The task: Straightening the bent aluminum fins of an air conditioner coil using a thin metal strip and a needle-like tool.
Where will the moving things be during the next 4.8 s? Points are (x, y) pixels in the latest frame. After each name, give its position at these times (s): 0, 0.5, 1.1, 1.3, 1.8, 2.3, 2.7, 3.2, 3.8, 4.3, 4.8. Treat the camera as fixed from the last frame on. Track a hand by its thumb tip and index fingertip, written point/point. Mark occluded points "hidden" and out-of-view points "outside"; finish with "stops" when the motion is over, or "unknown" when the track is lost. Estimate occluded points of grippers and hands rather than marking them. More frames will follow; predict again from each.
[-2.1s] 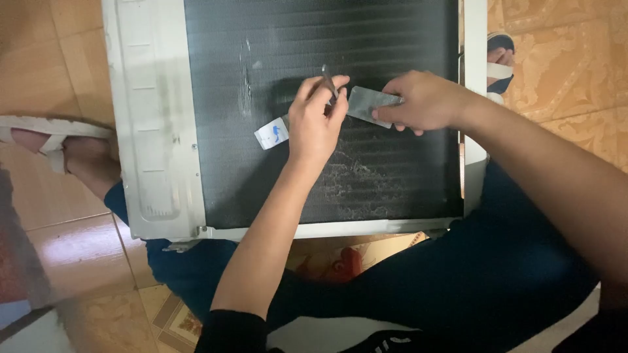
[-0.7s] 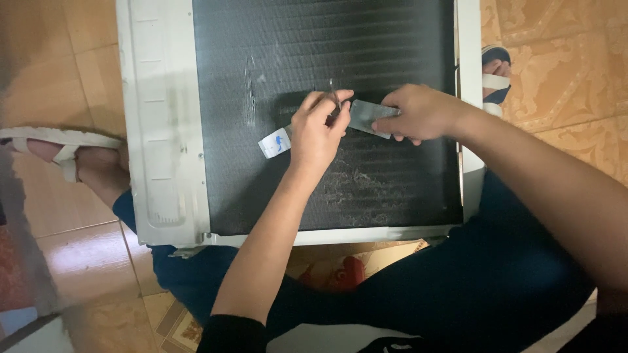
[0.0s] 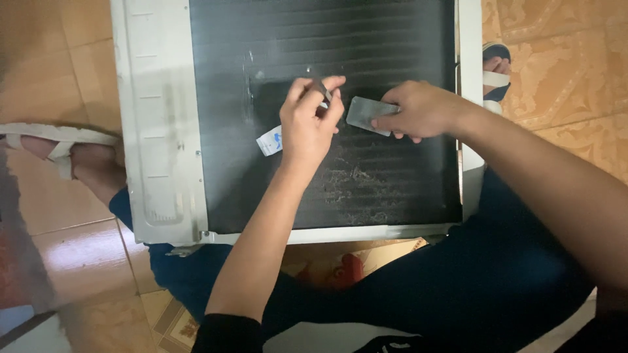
dark metal tweezers: (322, 90) (332, 102) (336, 106) (333, 111) (296, 78) (220, 71) (218, 73) (220, 75) (218, 77) (220, 76) (231, 77)
left hand: (337, 91)/(343, 80) (347, 106)/(349, 97) (344, 109)/(353, 99) (344, 113)/(351, 100) (319, 78)/(324, 62) (239, 72)/(238, 61) (235, 77)/(234, 65) (236, 80)/(237, 69) (234, 80)/(234, 70) (235, 81)/(237, 71) (254, 86)/(253, 73)

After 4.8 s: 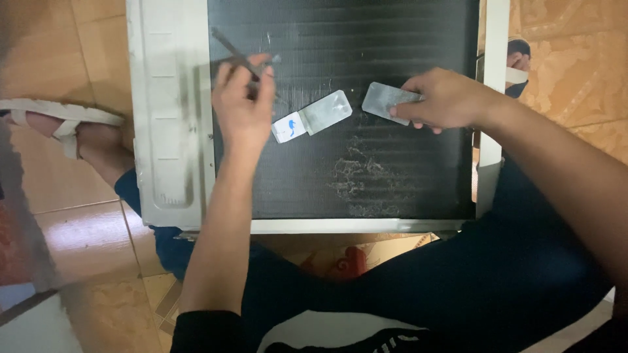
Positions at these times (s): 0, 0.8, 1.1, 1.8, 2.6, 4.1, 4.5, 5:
dark metal tweezers: (246, 64) (299, 88) (308, 75) (322, 69) (320, 64) stops
thin gray metal strip: (391, 103) (376, 88) (366, 92) (362, 94) stops
left hand: (269, 75)/(269, 61) (314, 85)/(315, 72) (321, 72)/(321, 61) (334, 70)/(333, 58) (333, 66)/(327, 54) (326, 65)/(324, 60) (326, 68)/(325, 64) (331, 70)/(326, 63)
right hand: (395, 115)/(405, 116) (380, 103)/(385, 89) (372, 106)/(377, 88) (369, 108)/(371, 95) (369, 110)/(371, 111) (365, 110)/(368, 112) stops

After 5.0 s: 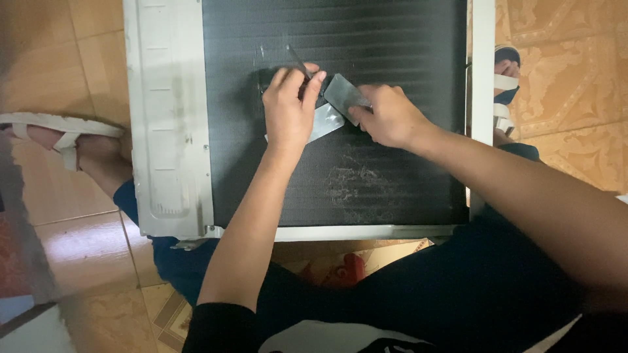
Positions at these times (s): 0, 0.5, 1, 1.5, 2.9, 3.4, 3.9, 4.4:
dark metal tweezers: (305, 71) (305, 70) (304, 70) (299, 69) (299, 68) (300, 69) (301, 68) (290, 73)

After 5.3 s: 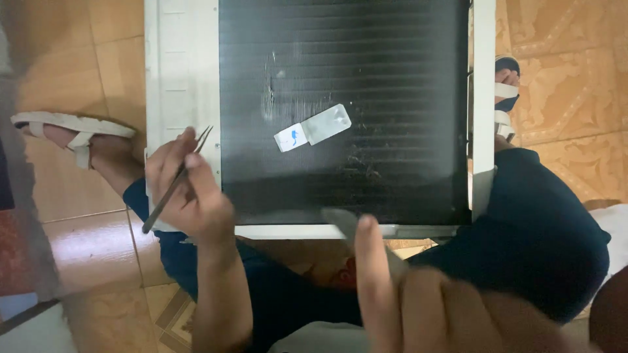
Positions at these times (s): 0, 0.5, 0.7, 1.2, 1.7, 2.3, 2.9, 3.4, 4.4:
dark metal tweezers: (178, 178) (167, 201) (215, 176) (303, 92) (304, 88) (304, 84) (304, 87) (304, 93) (294, 87)
thin gray metal strip: (355, 232) (370, 214) (396, 123) (389, 93) (367, 94) (368, 95) (369, 97) (367, 96) (360, 97)
left hand: (191, 155)/(187, 132) (188, 175)/(180, 153) (245, 152)/(243, 135) (320, 93)/(317, 81) (319, 88)/(314, 79) (323, 86)/(314, 76) (318, 85)/(316, 84) (319, 89)/(315, 86) (313, 85)/(308, 84)
right hand: (364, 265)/(379, 220) (436, 227)/(408, 198) (425, 141)/(425, 133) (395, 103)/(397, 79) (374, 109)/(379, 86) (376, 108)/(380, 87) (375, 108)/(380, 88) (374, 108)/(377, 87) (366, 109)/(371, 89)

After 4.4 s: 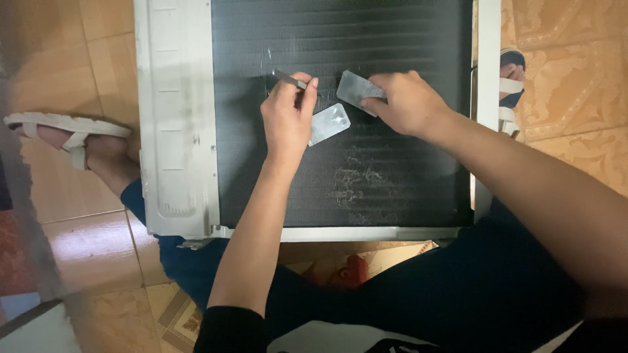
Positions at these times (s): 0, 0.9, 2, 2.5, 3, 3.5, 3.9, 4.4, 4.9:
dark metal tweezers: (296, 83) (301, 86) (303, 85) (303, 81) (304, 83) (295, 82) (292, 88) (254, 92) (273, 102)
thin gray metal strip: (362, 93) (363, 93) (348, 104) stops
left hand: (315, 81)/(310, 80) (316, 82)/(312, 84) (317, 82)/(316, 84) (316, 81)/(313, 83) (317, 83)/(313, 84) (310, 78)/(309, 79) (305, 84)/(303, 86) (271, 88)/(267, 85) (291, 101)/(285, 99)
right hand: (368, 105)/(373, 85) (370, 103)/(374, 93) (355, 114)/(360, 97) (354, 113)/(359, 99) (355, 111)/(358, 102) (355, 109)/(359, 107) (353, 111)/(356, 102) (358, 109)/(363, 98) (354, 116)/(358, 100)

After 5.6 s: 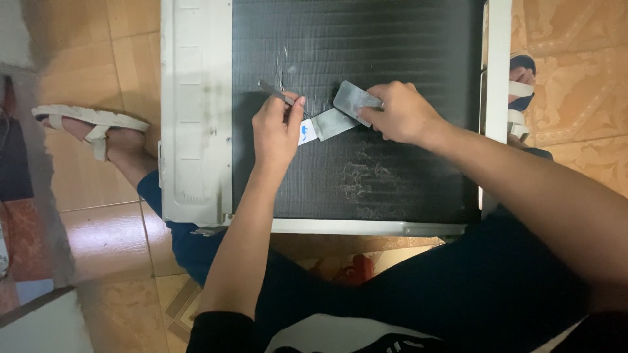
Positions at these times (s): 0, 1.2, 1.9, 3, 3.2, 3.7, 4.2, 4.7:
dark metal tweezers: (286, 99) (299, 92) (306, 80) (313, 80) (312, 82) (309, 80) (318, 86) (322, 82)
thin gray metal strip: (357, 103) (361, 105) (365, 100) (364, 99) (364, 99) (363, 100) (363, 100) (376, 88)
left hand: (300, 98)/(295, 101) (314, 93)/(310, 91) (328, 86)/(318, 83) (333, 87)/(322, 84) (329, 85)/(323, 85) (323, 80)/(320, 79) (332, 85)/(328, 83) (334, 81)/(332, 78)
right hand: (366, 112)/(371, 95) (367, 110)/(373, 94) (371, 107)/(374, 93) (370, 108)/(374, 93) (370, 108)/(375, 92) (369, 107)/(374, 92) (371, 107)/(375, 103) (381, 97)/(387, 86)

